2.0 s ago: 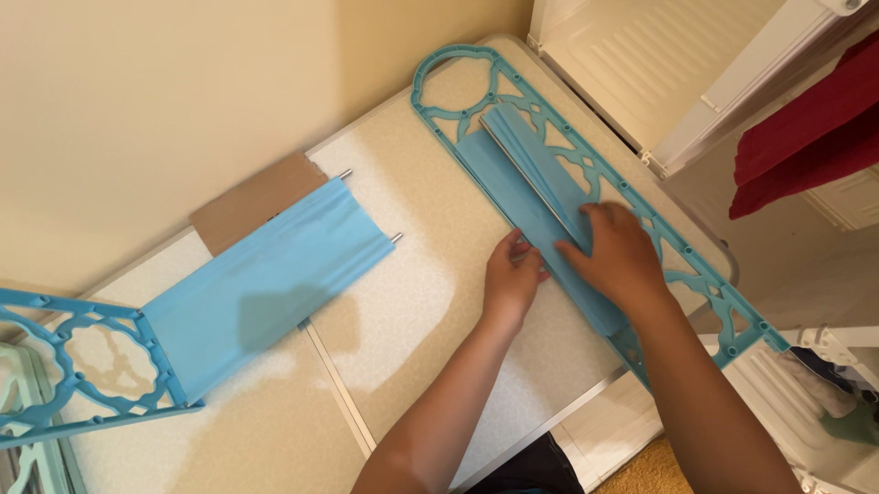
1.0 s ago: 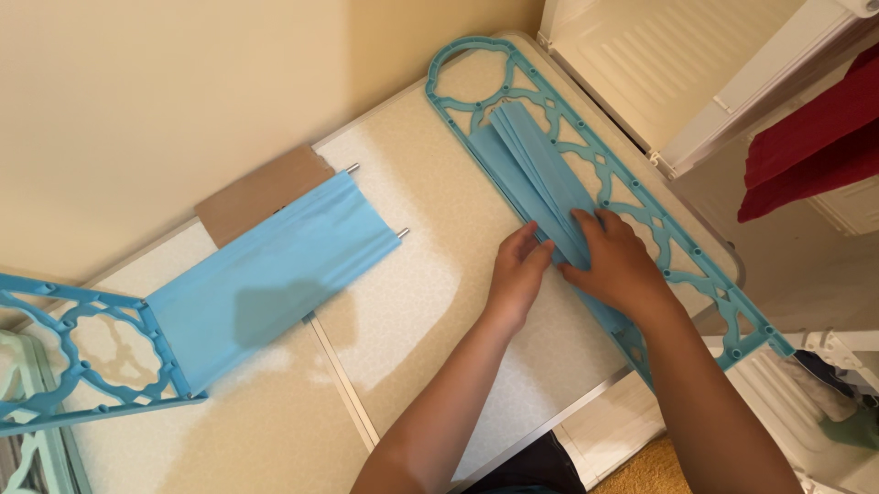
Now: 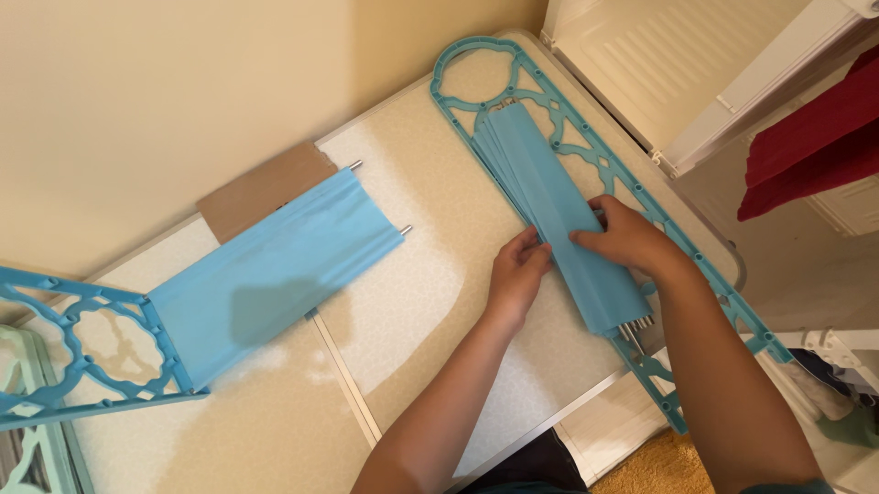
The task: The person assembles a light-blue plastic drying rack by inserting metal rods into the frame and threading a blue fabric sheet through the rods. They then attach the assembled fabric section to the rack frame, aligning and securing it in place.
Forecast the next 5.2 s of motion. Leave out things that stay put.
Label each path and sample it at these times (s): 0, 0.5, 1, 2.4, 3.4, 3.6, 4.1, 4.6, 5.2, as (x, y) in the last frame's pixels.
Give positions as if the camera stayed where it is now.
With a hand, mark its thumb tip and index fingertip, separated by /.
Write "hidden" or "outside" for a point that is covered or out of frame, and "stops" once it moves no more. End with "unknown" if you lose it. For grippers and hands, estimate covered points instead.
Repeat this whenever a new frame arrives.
bundle of blue fabric sheets and metal rods: (560, 220) (557, 223) (552, 228) (485, 261) (525, 223) (525, 231) (446, 331) stops
turquoise plastic lattice side frame: (604, 188) (604, 188) (604, 188) (586, 226) (602, 198) (558, 201) (472, 205) (312, 217) (127, 364)
blue plastic lattice side frame: (71, 351) (71, 351) (71, 351) (71, 351) (71, 351) (71, 351) (71, 351) (71, 351) outside
left hand: (545, 245)/(537, 227) (546, 247)/(538, 230) (533, 237)/(514, 229) (490, 248)/(455, 235) (529, 212)/(471, 184) (522, 219)/(478, 186) (470, 261)/(444, 230) (338, 354)/(328, 346) (195, 402)/(124, 407)
right hand: (572, 239)/(589, 207) (570, 243)/(592, 207) (576, 245)/(582, 219) (631, 233)/(661, 196) (649, 276)/(647, 229) (607, 277)/(607, 229) (540, 279)/(527, 244) (479, 288)/(448, 260) (375, 351)/(343, 337)

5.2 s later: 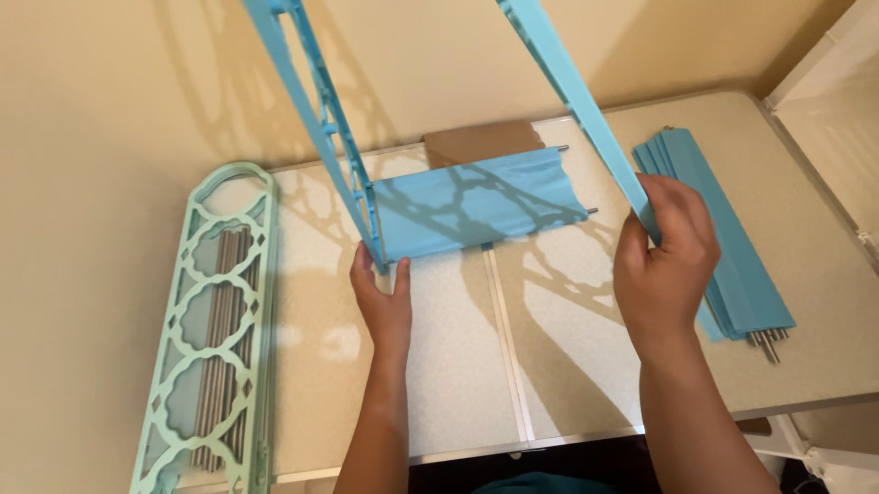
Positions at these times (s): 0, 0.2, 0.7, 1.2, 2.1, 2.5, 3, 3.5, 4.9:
turquoise plastic lattice side frame: (584, 110) (571, 94) (647, 87) (663, 67) (638, 69) (656, 75) (623, 71) stops
blue plastic lattice side frame: (319, 117) (316, 107) (287, 96) (191, 86) (195, 88) (152, 75) (129, 73) (145, 91) (170, 102)
blue fabric shelf on two metal rods: (475, 203) (476, 205) (468, 208) (440, 221) (442, 222) (441, 213) (437, 196) (439, 203) (431, 205)
left hand: (403, 259)/(357, 242) (388, 249)/(352, 233) (373, 250)/(358, 241) (333, 256)/(326, 250) (334, 257)/(328, 250) (330, 254)/(324, 248) (329, 251)/(323, 244) stops
right hand: (642, 211)/(634, 186) (621, 203)/(621, 176) (650, 177)/(654, 156) (631, 153)/(646, 134) (582, 217)/(583, 201) (587, 215)/(587, 201) (560, 208)/(559, 196) stops

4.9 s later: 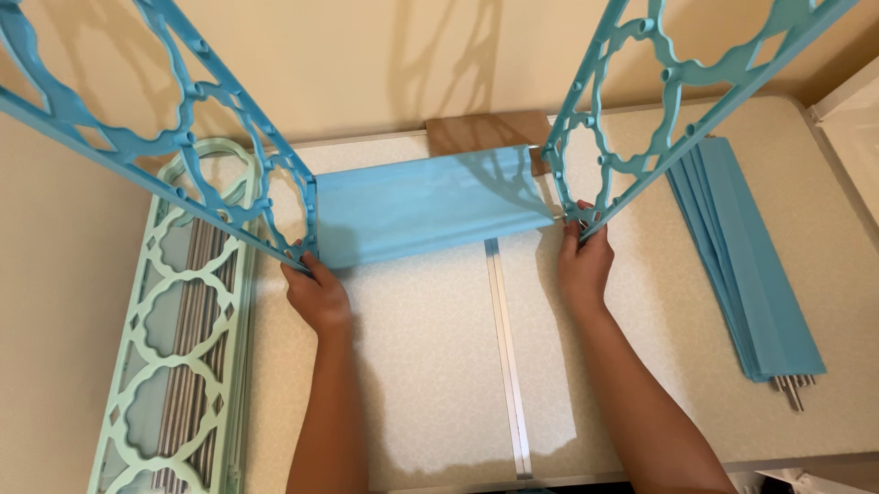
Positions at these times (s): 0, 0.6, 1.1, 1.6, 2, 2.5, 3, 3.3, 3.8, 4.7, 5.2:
blue plastic lattice side frame: (110, 75) (104, 97) (113, 78) (105, 84) (107, 81) (104, 81) (112, 80) (107, 84) (97, 93) (115, 79) (105, 86)

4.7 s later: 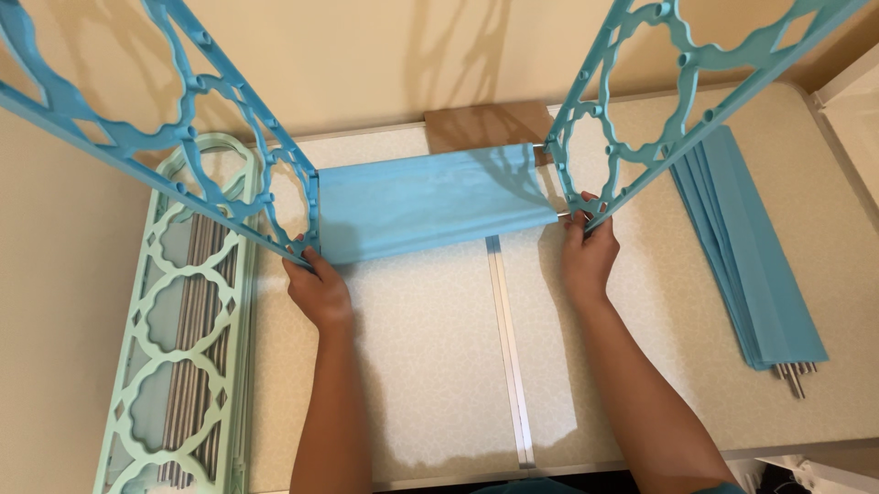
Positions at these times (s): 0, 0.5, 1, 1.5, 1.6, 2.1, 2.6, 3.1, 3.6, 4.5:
turquoise plastic lattice side frame: (688, 62) (679, 62) (672, 64) (675, 63) (676, 63) (684, 64) (674, 64) (676, 65) (683, 64) (664, 63)

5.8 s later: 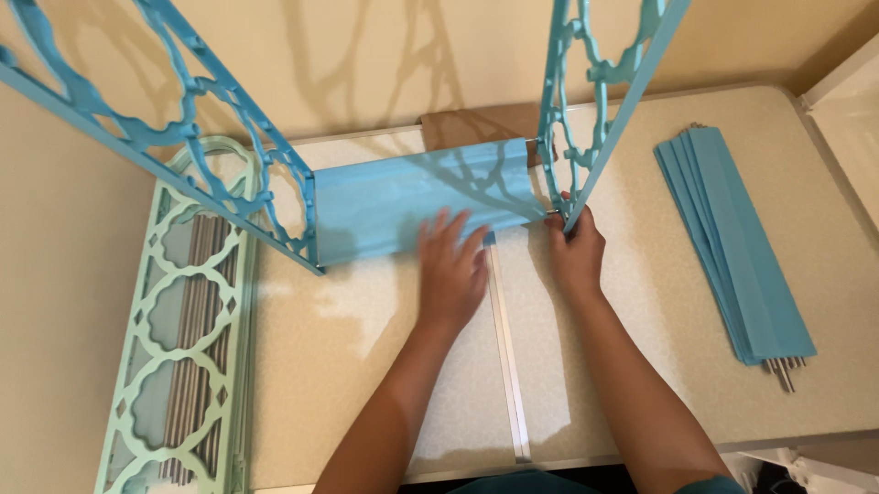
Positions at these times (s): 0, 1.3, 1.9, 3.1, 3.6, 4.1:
turquoise plastic lattice side frame: (600, 75) (636, 74) (629, 75) (629, 72) (651, 70) (641, 67)
left hand: (481, 255)/(483, 228) (521, 231)/(541, 206) (548, 230)/(548, 220) (542, 235)/(554, 212) (545, 233)/(554, 215) (543, 226)/(548, 217)
right hand: (553, 216)/(562, 195) (574, 216)/(561, 194) (573, 218)/(561, 194) (569, 213)/(561, 190) (575, 212)/(563, 194) (563, 213)/(560, 190)

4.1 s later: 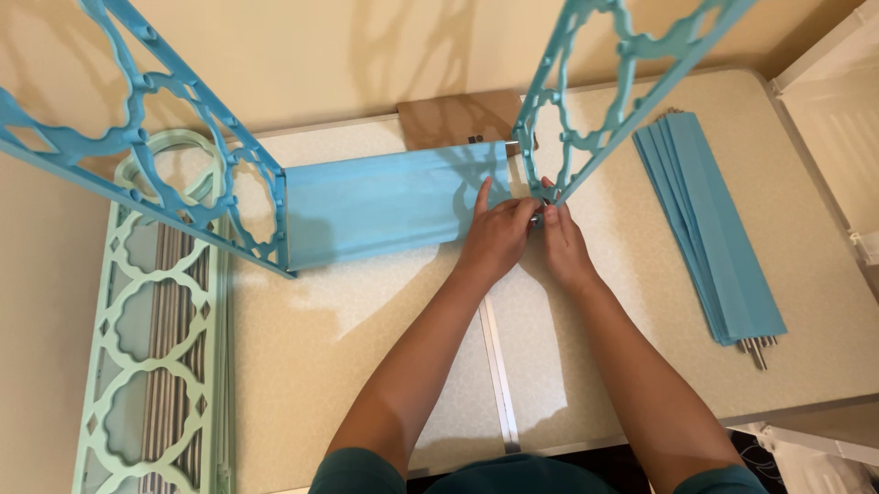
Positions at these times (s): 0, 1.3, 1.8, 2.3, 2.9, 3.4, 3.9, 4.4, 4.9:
turquoise plastic lattice side frame: (626, 55) (604, 59) (609, 64) (622, 74) (634, 97) (639, 98) stops
blue fabric shelf on two metal rods: (397, 203) (397, 208) (396, 204) (392, 204) (387, 204) (381, 202) stops
left hand: (529, 219)/(534, 209) (494, 235)/(512, 215) (517, 216)/(506, 207) (497, 147)/(489, 141) (501, 151)/(498, 136) (493, 135)/(493, 128) stops
right hand: (549, 205)/(544, 181) (538, 223)/(540, 205) (537, 227)/(538, 210) (563, 173)/(563, 152) (508, 121)/(502, 99) (512, 123)/(507, 103) (512, 123)/(507, 104) (510, 124)/(505, 107) (512, 129)/(506, 112)

